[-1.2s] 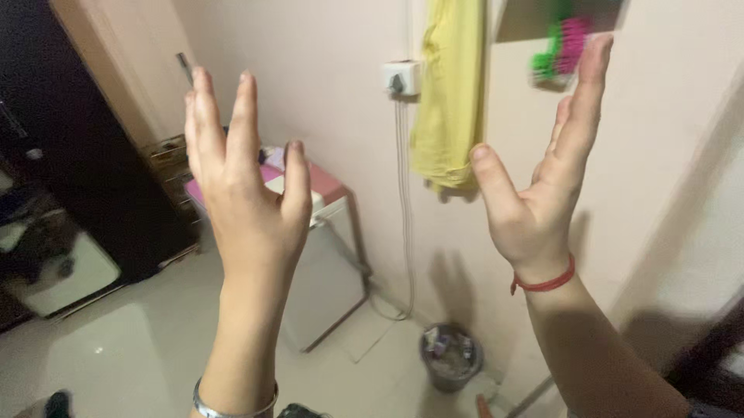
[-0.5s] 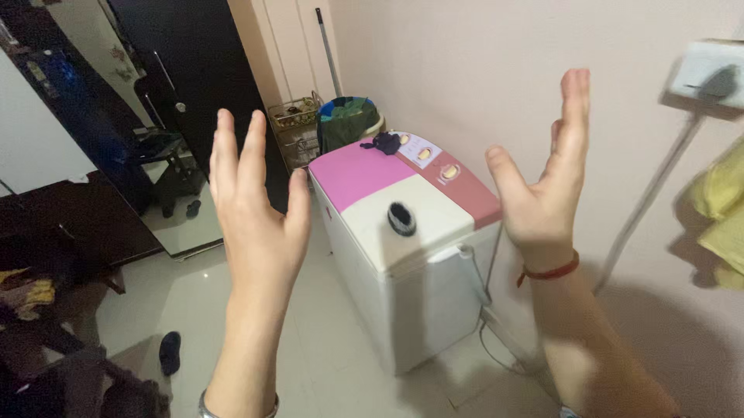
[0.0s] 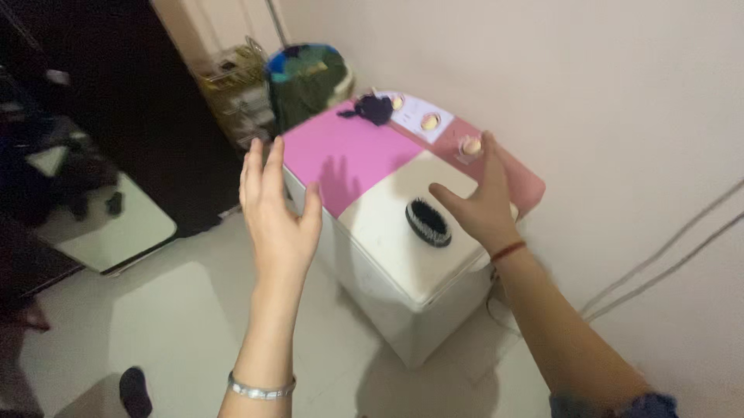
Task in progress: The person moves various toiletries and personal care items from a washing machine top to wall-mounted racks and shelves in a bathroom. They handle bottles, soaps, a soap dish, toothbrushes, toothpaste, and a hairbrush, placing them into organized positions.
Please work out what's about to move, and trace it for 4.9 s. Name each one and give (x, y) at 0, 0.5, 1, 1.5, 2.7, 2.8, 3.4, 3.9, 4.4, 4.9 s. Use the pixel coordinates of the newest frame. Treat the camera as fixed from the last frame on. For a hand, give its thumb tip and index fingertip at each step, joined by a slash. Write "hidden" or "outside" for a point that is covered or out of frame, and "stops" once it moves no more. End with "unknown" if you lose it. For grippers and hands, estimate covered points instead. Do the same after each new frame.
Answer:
oval black and white bristle brush: (428, 222) (452, 228) (489, 232) outside hidden hidden hidden hidden hidden hidden
left hand: (312, 186)/(277, 141) (352, 164)/(341, 130) (393, 161)/(388, 125) (626, 233)/(646, 167) unknown
right hand: (436, 190)/(486, 133) (441, 252)/(486, 217) (475, 250)/(508, 237) outside unknown

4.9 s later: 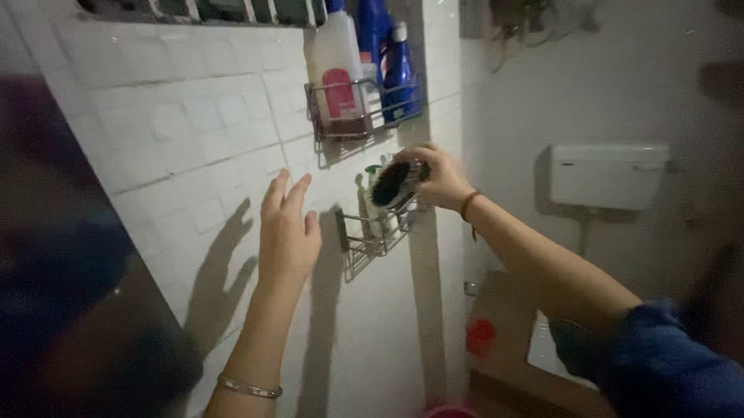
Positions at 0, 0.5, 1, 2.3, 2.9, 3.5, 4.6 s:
oval black and white bristle brush: (396, 182) (397, 207) (316, 212) (316, 212) (316, 212) hidden hidden
left hand: (309, 215)/(305, 177) (306, 199)/(303, 159) (298, 198)/(295, 155) (233, 186)/(230, 102) (158, 374)/(153, 212) unknown
right hand: (410, 189)/(397, 160) (404, 200)/(387, 179) (412, 176)/(420, 117) (442, 170)/(496, 89) (391, 229)/(451, 145) (251, 361)/(299, 205) (249, 352)/(216, 231)

